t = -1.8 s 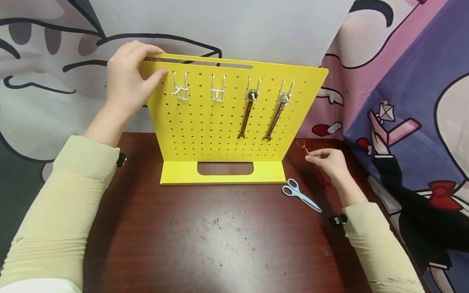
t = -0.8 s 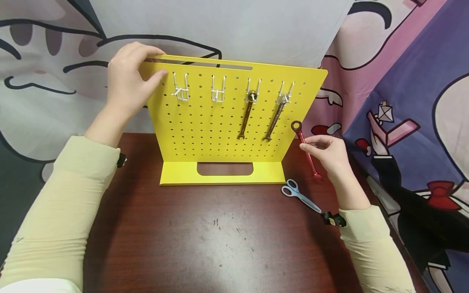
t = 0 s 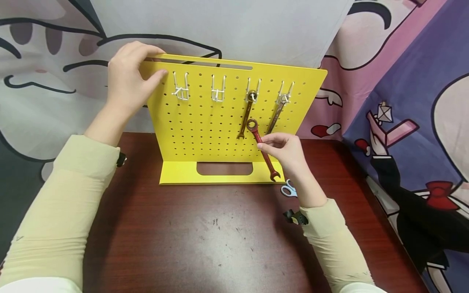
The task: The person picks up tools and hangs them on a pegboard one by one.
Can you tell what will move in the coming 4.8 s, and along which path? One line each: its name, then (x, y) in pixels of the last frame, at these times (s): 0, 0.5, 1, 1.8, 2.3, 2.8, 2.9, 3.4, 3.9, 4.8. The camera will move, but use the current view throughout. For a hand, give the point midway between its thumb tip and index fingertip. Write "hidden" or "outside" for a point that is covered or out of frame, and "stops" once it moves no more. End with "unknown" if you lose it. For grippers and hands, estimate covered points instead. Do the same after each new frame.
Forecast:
red combination wrench: (264, 151) (236, 147) (225, 132) (219, 123) (216, 119) stops
right hand: (259, 143) (231, 140) (220, 125) (215, 114) (216, 114) (228, 123) (231, 127) (253, 146) (275, 161) (300, 185)

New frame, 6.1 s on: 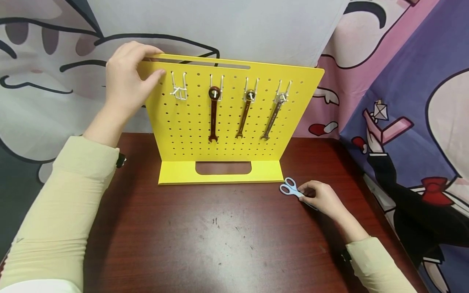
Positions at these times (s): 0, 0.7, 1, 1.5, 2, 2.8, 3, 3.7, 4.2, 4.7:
light blue scissors: (298, 193) (298, 193) (297, 193) (298, 193) (294, 190) (272, 180) (266, 179) (246, 173) (229, 166) (213, 153)
right hand: (300, 196) (301, 197) (301, 197) (301, 198) (297, 194) (274, 185) (268, 184) (247, 176) (230, 170) (214, 157)

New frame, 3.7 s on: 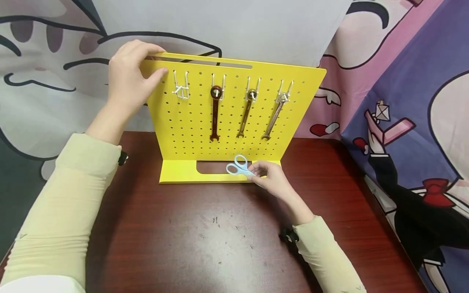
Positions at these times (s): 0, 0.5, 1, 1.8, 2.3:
light blue scissors: (247, 172) (230, 165) (214, 153) (192, 120) (188, 106)
right hand: (248, 176) (231, 169) (215, 157) (193, 125) (188, 113)

